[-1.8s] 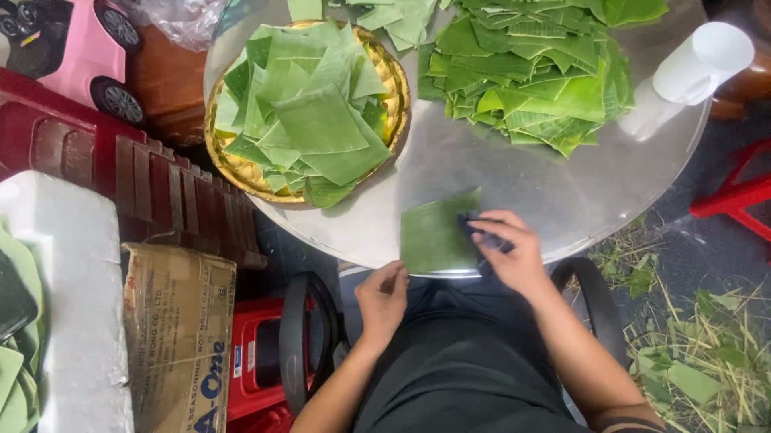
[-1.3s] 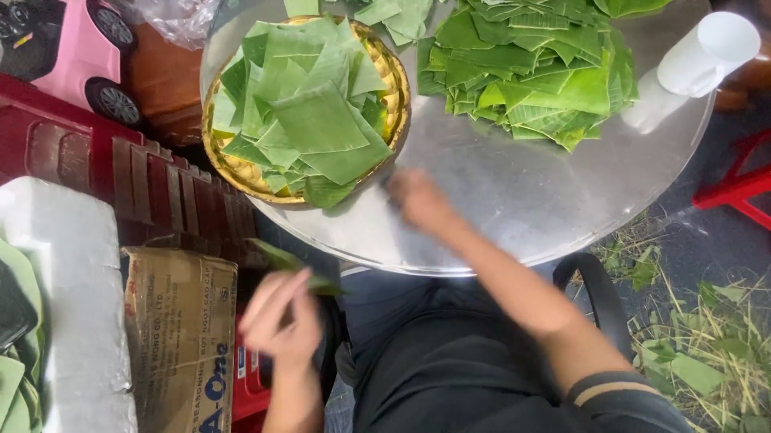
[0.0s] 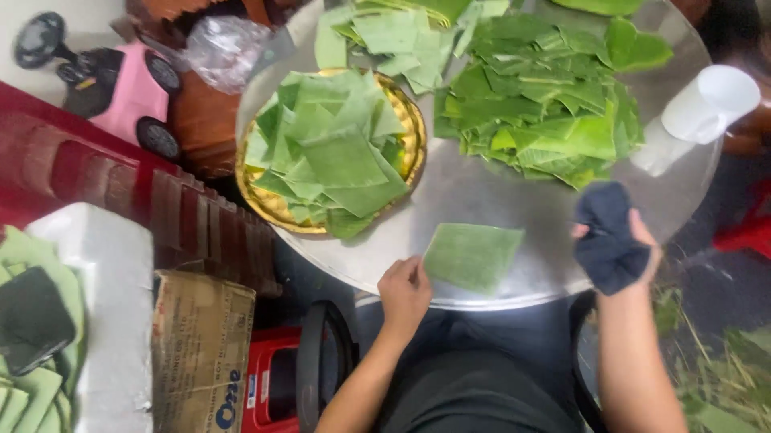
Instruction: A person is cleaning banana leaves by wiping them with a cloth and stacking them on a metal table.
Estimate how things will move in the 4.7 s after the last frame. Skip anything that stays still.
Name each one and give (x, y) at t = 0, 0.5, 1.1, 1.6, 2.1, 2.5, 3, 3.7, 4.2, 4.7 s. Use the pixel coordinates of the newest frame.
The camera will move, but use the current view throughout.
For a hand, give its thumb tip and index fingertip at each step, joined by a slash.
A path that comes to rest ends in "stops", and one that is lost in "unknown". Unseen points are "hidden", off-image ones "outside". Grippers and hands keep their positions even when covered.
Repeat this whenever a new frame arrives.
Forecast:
dark blue cloth: (608, 237) (478, 266) (467, 234) (482, 265) (485, 248) (475, 264) (471, 255) (453, 256) (459, 256) (466, 228)
small square banana leaf piece: (472, 256) (440, 279) (440, 279) (440, 279) (440, 279) (440, 279) (440, 279) (488, 251) (487, 244) (478, 249)
left hand: (419, 266)/(423, 273) (472, 278)/(453, 245) (462, 238)/(449, 230) (458, 232)/(441, 211) (458, 218)/(455, 188) (456, 268)/(460, 249) (428, 279)/(423, 237) (418, 279)/(407, 229) (433, 290)/(421, 227) (436, 288)/(428, 221)
right hand: (636, 215)/(605, 189) (483, 244)/(474, 231) (473, 245)/(478, 238) (492, 216)/(508, 209) (488, 202)/(502, 188) (479, 242)/(486, 225) (437, 280)/(436, 266) (420, 262)/(418, 254) (432, 275)/(428, 269) (446, 234)/(441, 226)

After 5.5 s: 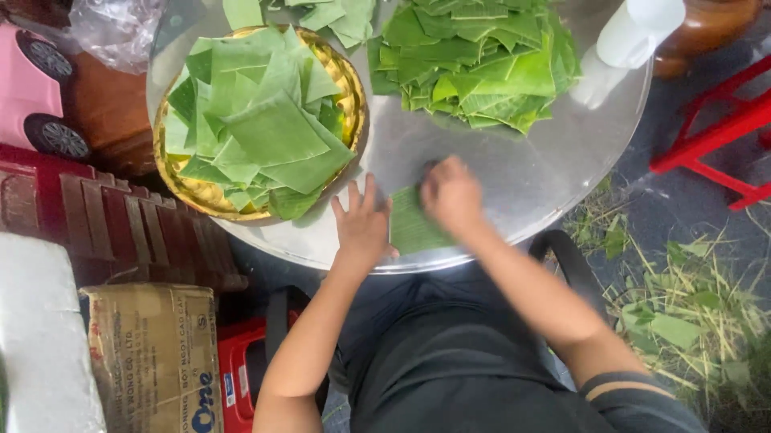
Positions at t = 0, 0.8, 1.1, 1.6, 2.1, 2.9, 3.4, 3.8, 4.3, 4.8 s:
dark blue cloth: (434, 180) (431, 186) (427, 223) (422, 229) (508, 187) (408, 205) (404, 174) (419, 166) (494, 240) (513, 232)
small square banana leaf piece: (422, 216) (424, 213) (437, 200) (436, 202) (430, 210) (397, 209) (402, 211) (401, 214) (416, 208) (264, 106)
left hand: (396, 255)/(388, 204) (395, 254)/(389, 203) (397, 255)/(390, 202) (395, 254)/(389, 203) (399, 260)/(405, 248) (355, 236)/(357, 229) (360, 237)/(357, 233) (362, 239)/(357, 235) (376, 231)/(373, 227) (263, 144)/(227, 123)
right hand: (428, 186)/(433, 182) (426, 193)/(429, 193) (397, 227)/(397, 220) (397, 241)/(392, 231) (505, 153)/(509, 144) (392, 205)/(390, 193) (399, 186)/(400, 179) (410, 176)/(413, 177) (483, 230)/(477, 224) (509, 211)/(502, 205)

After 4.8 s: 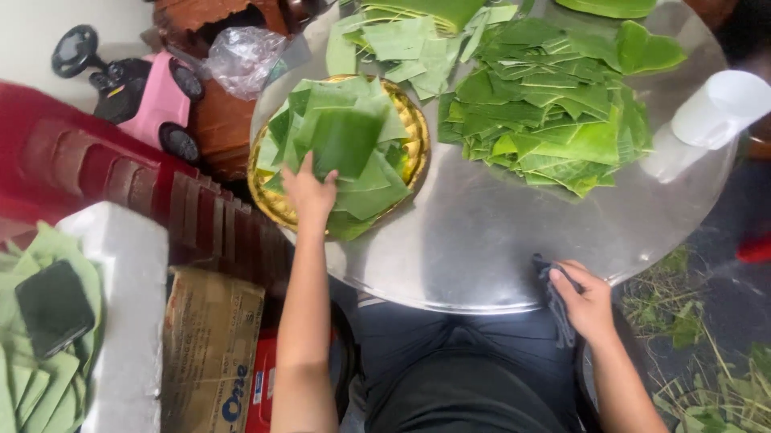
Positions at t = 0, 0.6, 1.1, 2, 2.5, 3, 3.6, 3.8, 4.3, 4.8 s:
dark blue cloth: (555, 295) (552, 292) (564, 286) (551, 293) (549, 289) (507, 274) (472, 252) (450, 250) (532, 223) (450, 257)
bunch of banana leaf pieces: hidden (526, 118) (535, 106) (521, 132) (459, 235) (483, 237) stops
long rectangular banana leaf piece: hidden hidden hidden hidden (487, 237) (492, 246) (492, 246) (496, 235) (479, 248) (500, 248)
left hand: (334, 175)/(309, 153) (540, 146)/(550, 120) (557, 112)/(565, 88) (496, 177)/(520, 164) (415, 302)/(444, 291) (460, 266)/(439, 228) (459, 283)/(450, 255) (454, 281)/(441, 257) (459, 291)/(445, 248) (450, 294)/(440, 253)
right hand: (554, 272)/(547, 265) (558, 270)/(552, 261) (563, 267)/(546, 265) (549, 276)/(535, 272) (555, 267)/(542, 264) (504, 258)/(499, 250) (464, 254)/(463, 246) (447, 260)/(445, 251) (526, 231)/(525, 221) (453, 269)/(445, 248)

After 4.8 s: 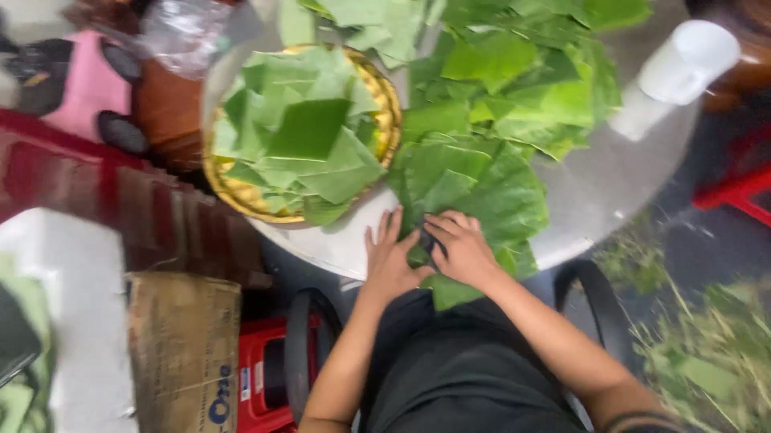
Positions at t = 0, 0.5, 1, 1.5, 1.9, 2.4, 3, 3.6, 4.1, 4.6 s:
dark blue cloth: (430, 236) (465, 253) (520, 186) (569, 198) (604, 223) (596, 234) (443, 226) (422, 230) (432, 228) (440, 266)
long rectangular banana leaf piece: (484, 225) (485, 225) (480, 227) (505, 259) (515, 257) (507, 254) (473, 229) stops
left hand: (433, 274)/(420, 233) (440, 274)/(423, 230) (440, 273)/(422, 230) (454, 276)/(465, 267) (475, 305)/(465, 275) (472, 286)/(451, 281) (414, 251)/(399, 216) (416, 254)/(413, 236) (416, 249)/(411, 232) (408, 254)/(413, 232)
right hand: (434, 247)/(424, 227) (453, 244)/(437, 234) (519, 188)/(520, 172) (575, 174)/(573, 166) (613, 199)/(611, 188) (605, 207)/(599, 203) (444, 222)/(434, 205) (423, 231)/(420, 224) (435, 223)/(423, 215) (443, 269)/(428, 265)

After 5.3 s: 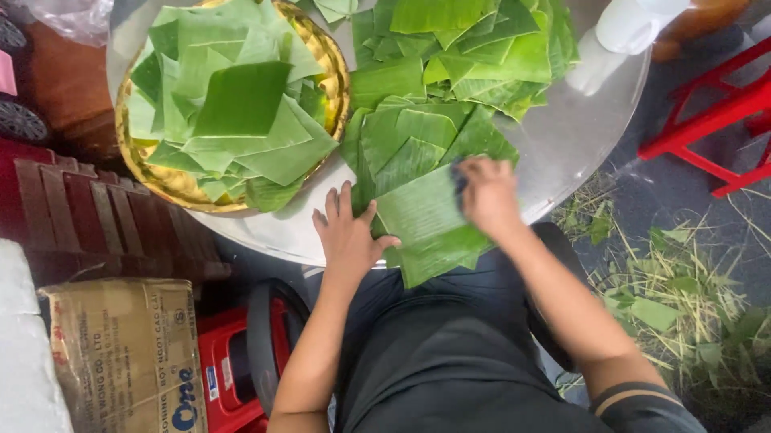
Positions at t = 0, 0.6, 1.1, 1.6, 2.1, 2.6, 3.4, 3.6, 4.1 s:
dark blue cloth: (464, 183) (465, 177) (415, 197) (405, 180) (500, 154) (422, 194) (508, 182) (525, 180) (505, 201)
long rectangular banana leaf piece: (434, 202) (433, 203) (454, 196) (439, 203) (445, 199) (446, 200) (440, 196) (291, 111) (224, 92)
left hand: (396, 244)/(373, 207) (397, 244)/(372, 207) (395, 242)/(374, 207) (396, 243)/(373, 208) (398, 243)/(374, 205) (395, 243)/(371, 205) (373, 196)/(378, 192) (232, 127)/(229, 130) (336, 188)/(329, 161)
right hand: (471, 190)/(461, 173) (470, 187)/(460, 169) (419, 206)/(408, 190) (403, 194)/(399, 184) (506, 165)/(500, 152) (429, 198)/(417, 186) (517, 164)/(514, 150) (537, 162)/(535, 147) (511, 181)/(510, 164)

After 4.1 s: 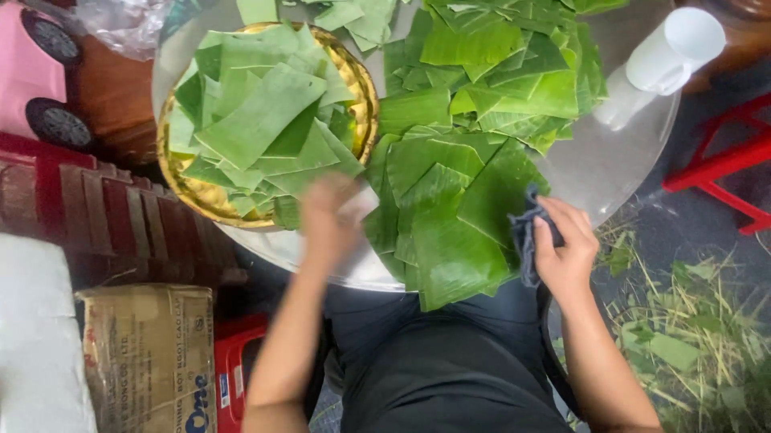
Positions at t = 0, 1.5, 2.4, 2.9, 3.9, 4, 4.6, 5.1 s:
dark blue cloth: (529, 235) (440, 281) (473, 135) (557, 193) (429, 177) (437, 161) (451, 182) (406, 219)
tapered banana leaf piece: (458, 255) (425, 207) (423, 209) (430, 199) (430, 227) (431, 226) (433, 229) (438, 223)
left hand: (360, 209)/(355, 183) (412, 258)/(387, 201) (450, 264)/(441, 242) (390, 193)/(390, 185) (399, 265)/(373, 198) (402, 264)/(373, 197) (398, 267)/(379, 196) (396, 264)/(381, 223)
right hand: (536, 215)/(536, 198) (417, 274)/(414, 272) (492, 110)/(481, 97) (583, 169)/(568, 164) (425, 191)/(429, 178) (433, 179)/(437, 166) (446, 194)/(450, 180) (404, 234)/(403, 218)

